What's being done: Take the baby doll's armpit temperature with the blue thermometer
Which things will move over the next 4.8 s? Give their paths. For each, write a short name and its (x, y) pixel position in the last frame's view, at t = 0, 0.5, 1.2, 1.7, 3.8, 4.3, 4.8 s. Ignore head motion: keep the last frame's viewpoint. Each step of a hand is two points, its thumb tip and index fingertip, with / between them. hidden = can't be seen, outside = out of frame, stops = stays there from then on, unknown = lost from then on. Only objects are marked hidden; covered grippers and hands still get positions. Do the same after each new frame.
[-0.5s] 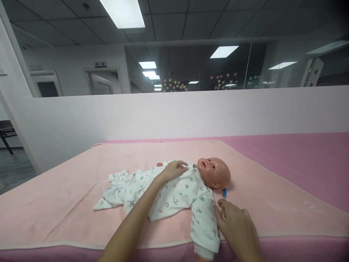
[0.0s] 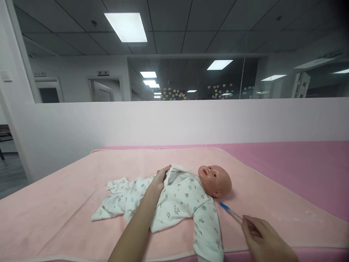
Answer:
right hand: (247, 224)/(244, 221) (189, 170)/(184, 167) (194, 181)/(192, 180) (204, 162)/(207, 169) (216, 169)/(208, 173) unknown

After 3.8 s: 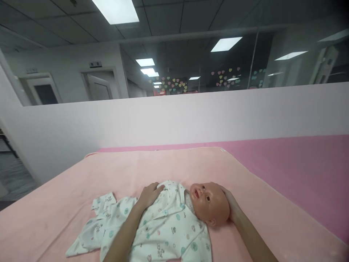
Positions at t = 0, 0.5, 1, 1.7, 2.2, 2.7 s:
left hand: (163, 185)/(161, 191) (162, 188)/(161, 192) (162, 188)/(161, 191) (181, 203)/(182, 193) (168, 183)/(169, 188) (169, 186)/(172, 190)

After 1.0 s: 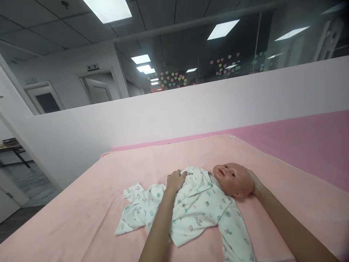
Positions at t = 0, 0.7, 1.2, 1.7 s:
left hand: (185, 171)/(183, 176) (210, 179)/(207, 172) (192, 165)/(193, 170) (195, 167)/(197, 171)
right hand: (234, 169)/(228, 171) (240, 163)/(232, 165) (246, 161)/(241, 161) (213, 172)/(208, 173)

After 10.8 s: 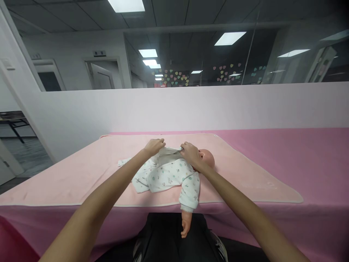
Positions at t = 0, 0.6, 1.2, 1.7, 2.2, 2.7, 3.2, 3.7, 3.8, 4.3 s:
left hand: (162, 150)/(164, 151) (171, 151)/(170, 150) (167, 150)/(165, 156) (167, 151)/(164, 155) (166, 151)/(165, 155) (167, 151)/(165, 155) (167, 152)/(165, 155) (166, 152)/(164, 154) (165, 149)/(164, 149) (187, 162)/(185, 161)
right hand: (181, 151)/(181, 150) (202, 148)/(200, 148) (207, 148)/(196, 150) stops

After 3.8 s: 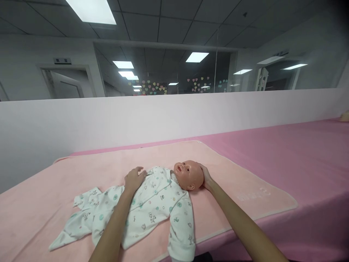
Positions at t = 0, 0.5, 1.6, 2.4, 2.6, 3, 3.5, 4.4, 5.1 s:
blue-tipped thermometer: hidden hidden hidden (159, 155) (156, 150) (210, 201) stops
white patterned baby onesie: (139, 207) (137, 207) (136, 210) (137, 210) (132, 211) (131, 211) (131, 211) (136, 207) (137, 207)
left hand: (145, 170)/(145, 169) (174, 185)/(173, 182) (151, 164)/(155, 168) (155, 167)/(157, 171) (167, 178)/(168, 179) (165, 174)/(166, 177) (161, 173)/(157, 182) (165, 178)/(170, 175) (165, 177)/(169, 174)
right hand: (195, 163)/(184, 165) (195, 162)/(185, 166) (154, 176)/(153, 170) (173, 156)/(171, 157) (179, 149)/(176, 148) (224, 198)/(222, 197) (175, 181)/(173, 182) (169, 180)/(163, 178) (169, 180)/(164, 177)

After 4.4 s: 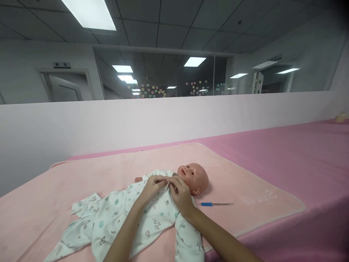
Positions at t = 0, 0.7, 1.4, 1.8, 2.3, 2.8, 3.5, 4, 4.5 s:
left hand: (169, 182)/(174, 179) (169, 181)/(173, 178) (170, 185)/(173, 181) (169, 184)/(172, 182) (169, 184)/(173, 183) (168, 184)/(174, 183) (169, 181)/(172, 179) (169, 184)/(172, 184) (152, 195)/(155, 191)
right hand: (173, 184)/(166, 182) (173, 183)/(167, 181) (174, 185)/(170, 182) (175, 185)/(170, 183) (176, 183)/(171, 182) (172, 187)/(168, 183) (173, 187)/(167, 182) (174, 187)/(170, 182) (161, 194)/(159, 194)

